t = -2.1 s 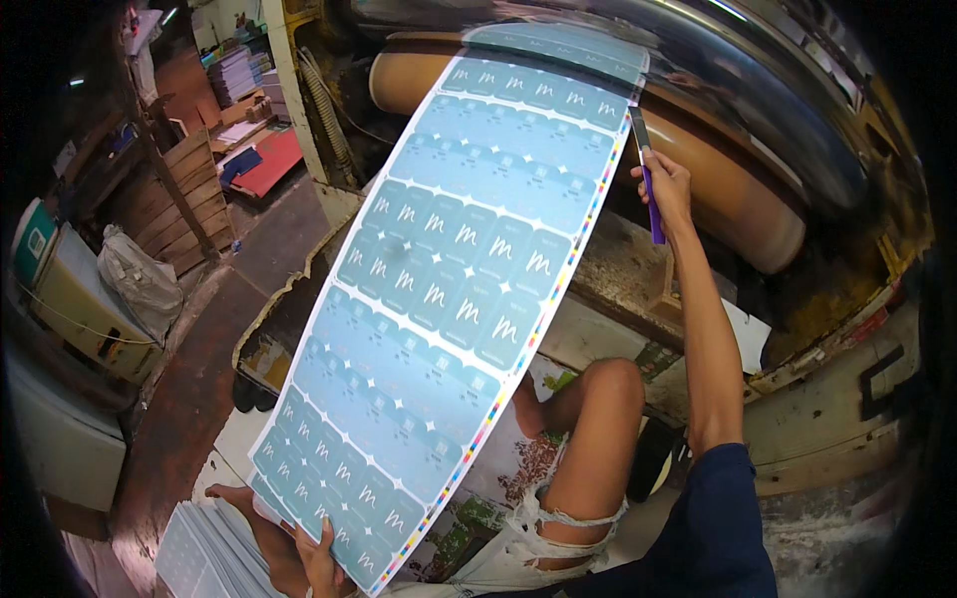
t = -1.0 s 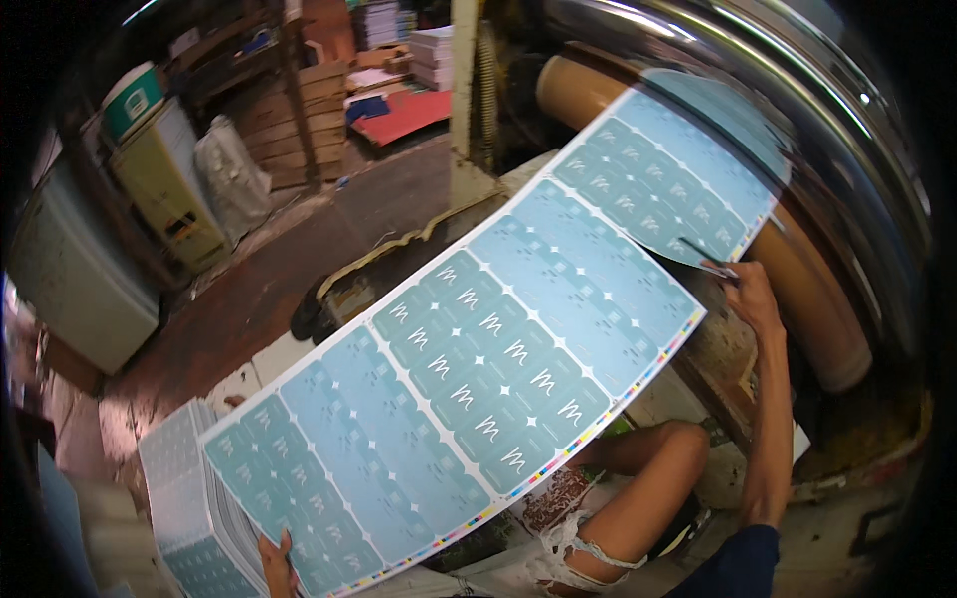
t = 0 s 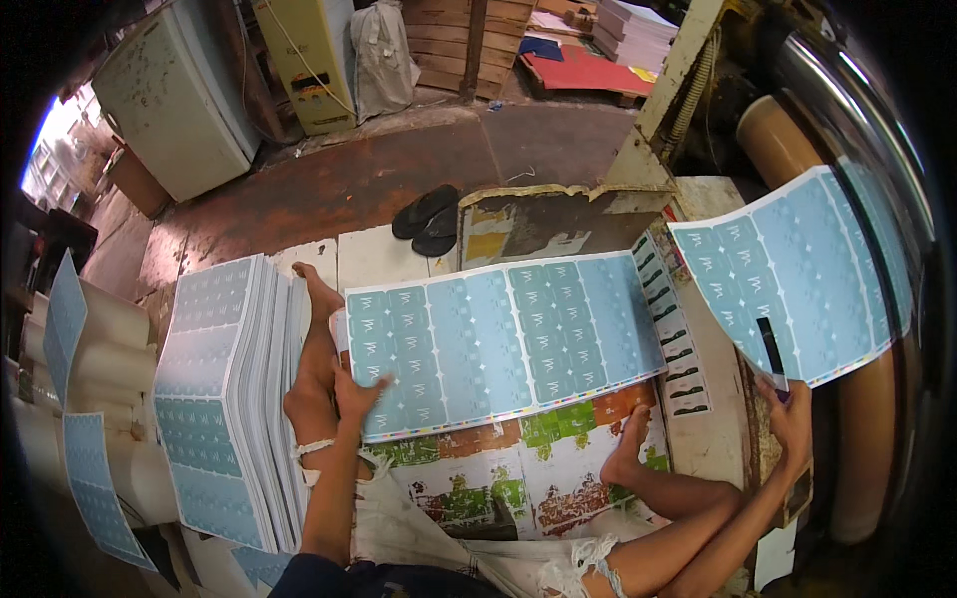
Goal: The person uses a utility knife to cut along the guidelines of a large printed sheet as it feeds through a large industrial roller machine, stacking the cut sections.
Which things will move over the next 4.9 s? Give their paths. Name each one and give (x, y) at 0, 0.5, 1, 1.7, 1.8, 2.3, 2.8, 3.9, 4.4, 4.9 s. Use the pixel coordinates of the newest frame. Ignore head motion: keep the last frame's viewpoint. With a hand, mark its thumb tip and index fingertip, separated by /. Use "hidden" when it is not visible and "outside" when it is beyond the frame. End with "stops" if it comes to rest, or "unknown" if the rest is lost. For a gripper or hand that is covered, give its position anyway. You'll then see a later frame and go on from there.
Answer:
purple-handled utility knife: (775, 362) (748, 317) hidden hidden hidden hidden hidden (920, 390) hidden (913, 420)
blue printed sheet: (508, 341) (494, 314) (495, 360) (495, 360) (495, 360) hidden hidden hidden hidden hidden
blue printed sheet: (781, 277) (782, 124) hidden hidden (914, 411) (892, 397) (863, 394) (792, 397) (791, 388) (800, 395)
left hand: (388, 382)/(349, 353) (357, 408)/(338, 327) unknown
right hand: (770, 383)/(774, 370) (747, 350)/(760, 342) unknown

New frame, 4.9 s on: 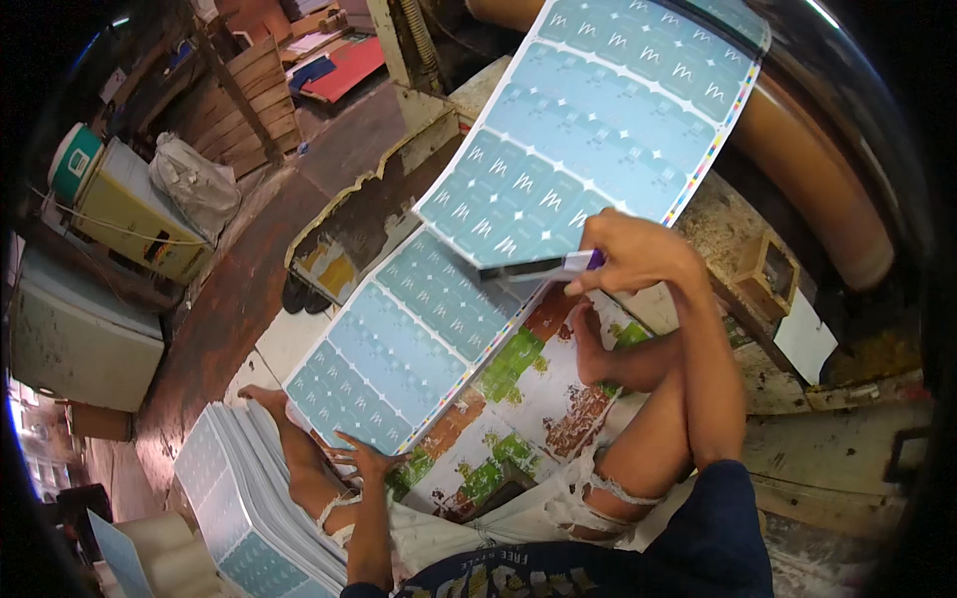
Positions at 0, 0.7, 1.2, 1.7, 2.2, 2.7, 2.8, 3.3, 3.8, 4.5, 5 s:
purple-handled utility knife: (546, 268) (521, 309) (662, 176) (742, 161) (742, 189) (697, 130) (712, 128) (496, 339) (451, 396) (420, 435) (387, 454)
blue printed sheet: (416, 326) (357, 387) (357, 387) (357, 387) (357, 387) hidden hidden hidden hidden hidden hidden
blue printed sheet: (598, 135) (566, 184) (552, 198) (499, 265) (483, 287) (472, 302) (468, 311) (351, 405) (355, 414) (293, 490) (293, 490)
blue printed sheet: hidden hidden hidden (639, 44) (637, 66) (638, 60) (652, 56) (464, 268) (422, 337) (428, 355) (399, 383)
left hand: (406, 453)/(333, 431) (472, 348)/(460, 336) (430, 379)/(419, 365) (372, 449)/(358, 426) (348, 480)/(337, 458) (337, 496)/(321, 480) (330, 500)/(316, 488) (294, 483)/(287, 476) (317, 474)/(280, 466) (380, 471)/(367, 453) outside
right hand: (578, 292)/(600, 271) (547, 342)/(553, 332) (654, 171)/(648, 176) (742, 139)/(736, 136) (718, 185)/(726, 173) (729, 150)/(699, 124) (738, 152)/(709, 127) (517, 364)/(496, 341) (452, 416)/(455, 400) (435, 454)/(443, 441) (406, 475)/(414, 461)

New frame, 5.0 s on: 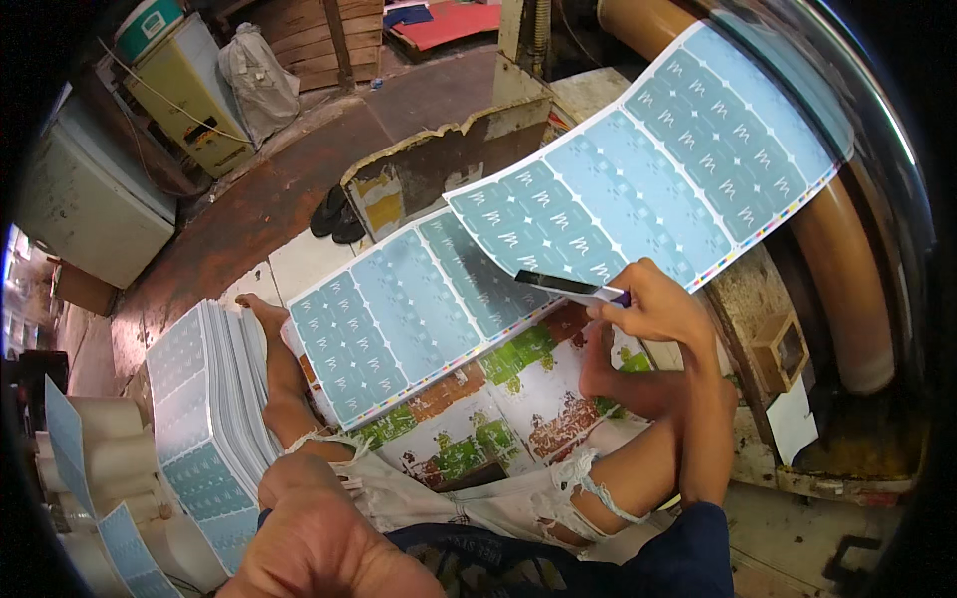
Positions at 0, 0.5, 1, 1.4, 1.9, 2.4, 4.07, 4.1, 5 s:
purple-handled utility knife: (577, 289) (464, 372) (765, 202) (757, 218) (780, 185) (773, 158) (659, 226) (667, 226) (896, 269)
blue printed sheet: (650, 187) (608, 194) (592, 207) (559, 222) (563, 239) (448, 288) hidden hidden hidden
blue printed sheet: hidden hidden (752, 73) (732, 92) (765, 85) (771, 79) (663, 123) (660, 125) (647, 167)
left hand: outside (450, 309)/(459, 308) (403, 352)/(394, 337) (361, 379)/(353, 356) (367, 398)/(363, 379) (279, 398)/(273, 391) (521, 195)/(538, 200) (518, 192)/(535, 198) (507, 272)/(495, 260)
right hand: (605, 315)/(607, 305) (508, 380)/(510, 366) (770, 200)/(758, 188) (760, 204)/(752, 200) (803, 196)/(791, 156) (784, 190)/(771, 165) (601, 222)/(598, 218) (602, 225)/(598, 219) (892, 253)/(885, 260)

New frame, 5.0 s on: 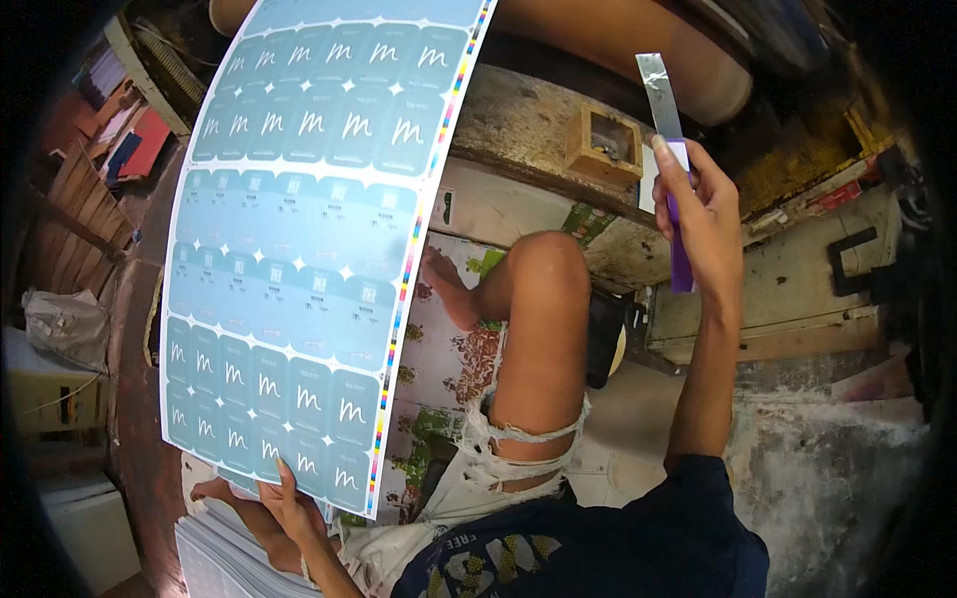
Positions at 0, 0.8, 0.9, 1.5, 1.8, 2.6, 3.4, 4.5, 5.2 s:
purple-handled utility knife: (671, 164) (502, 38) (500, 48) outside outside (314, 275) (313, 355) outside (561, 26)
blue printed sheet: (299, 232) (302, 215) (312, 218) (322, 255) (292, 323) (269, 389) (228, 448) stops
blue printed sheet: hidden outside outside outside outside (267, 231) (184, 286) outside (116, 566)
left hand: (281, 464)/(268, 448) (291, 501)/(267, 484) (296, 502)/(271, 486) (322, 536)/(302, 532) (294, 542)/(277, 537) (274, 480)/(250, 493) (287, 381)/(302, 345) (292, 379)/(269, 370) outside/(275, 581)
right hand: (657, 151)/(646, 154) (502, 23)/(490, 32) (500, 29)/(491, 38) (519, 7)/outside (516, 10)/outside (329, 294)/(348, 275) (351, 352)/(358, 326) outside (553, 14)/(537, 16)

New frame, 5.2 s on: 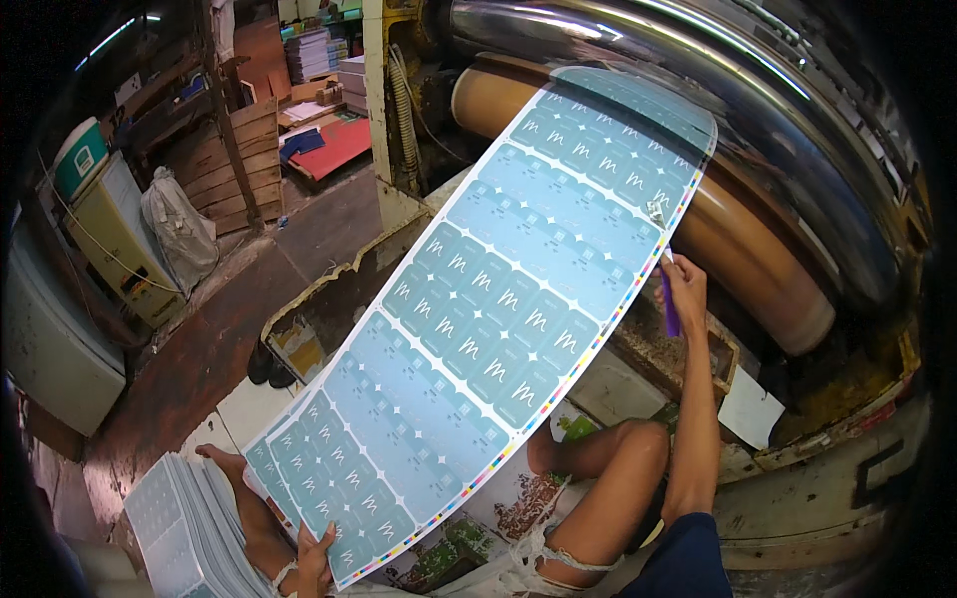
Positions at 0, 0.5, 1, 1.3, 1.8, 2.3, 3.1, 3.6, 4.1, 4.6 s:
purple-handled utility knife: (667, 266) (656, 167) (613, 242) (514, 361) (479, 382) (450, 423) (429, 467) (415, 483) (615, 290) (610, 314)
blue printed sheet: (471, 336) (565, 217) (458, 376) (372, 446) (382, 438) (374, 437) (341, 464) (341, 464) (341, 464) hidden
blue printed sheet: (606, 149) (634, 112) (587, 222) (476, 352) (464, 370) (466, 366) (483, 355) (474, 360) (463, 360) (444, 372)
left hand: (336, 528)/(322, 506) (413, 446)/(386, 431) (344, 506)/(331, 502) (302, 515)/(296, 506) (334, 506)/(290, 498) (361, 517)/(314, 498) (412, 448)/(393, 434) (397, 468)/(390, 456) (362, 484)/(354, 474) (344, 508)/(335, 498)
right hand: (663, 259)/(658, 258) (673, 173)/(661, 161) (620, 259)/(615, 250) (523, 380)/(517, 370) (483, 395)/(496, 397) (463, 427)/(470, 423) (446, 473)/(451, 466) (431, 486)/(429, 480) (619, 281)/(613, 280) (592, 314)/(603, 302)

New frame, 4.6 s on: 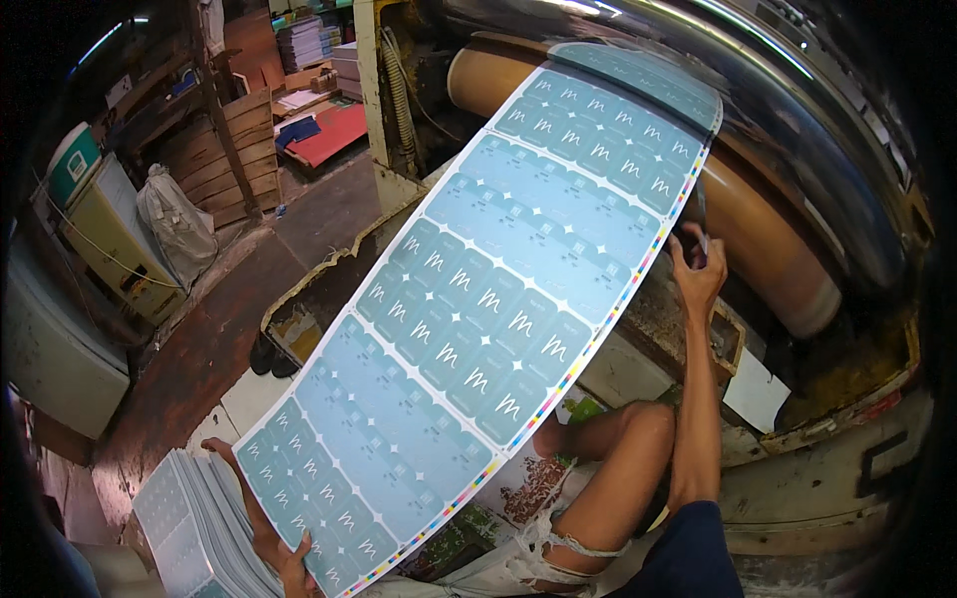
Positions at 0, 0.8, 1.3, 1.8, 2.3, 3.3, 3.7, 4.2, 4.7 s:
purple-handled utility knife: (701, 239) (655, 203) (652, 219) (629, 259) (590, 307) (812, 119) (782, 166) (744, 182) (740, 172)
blue printed sheet: (456, 341) (377, 412) (383, 399) (388, 390) (324, 419) (324, 419) (324, 419) hidden hidden
blue printed sheet: (606, 135) (603, 141) (621, 134) (625, 136) (632, 134) (523, 257) (538, 263) (538, 277) (533, 295)
left hand: (311, 535)/(301, 517) (266, 545)/(255, 538) (277, 510)/(269, 498) (349, 547)/(272, 503) (488, 354)/(514, 334) (407, 440)/(388, 418) (389, 483)/(364, 462) (377, 517)/(361, 500) (366, 543)/(348, 522)
right hand: (676, 240)/(690, 222) (670, 228)/(653, 213) (661, 250)/(652, 242) (648, 292)/(684, 300) (637, 338)/(668, 327) (813, 100)/(795, 87) (781, 141)/(775, 146) (742, 164)/(736, 172) (750, 174)/(740, 130)

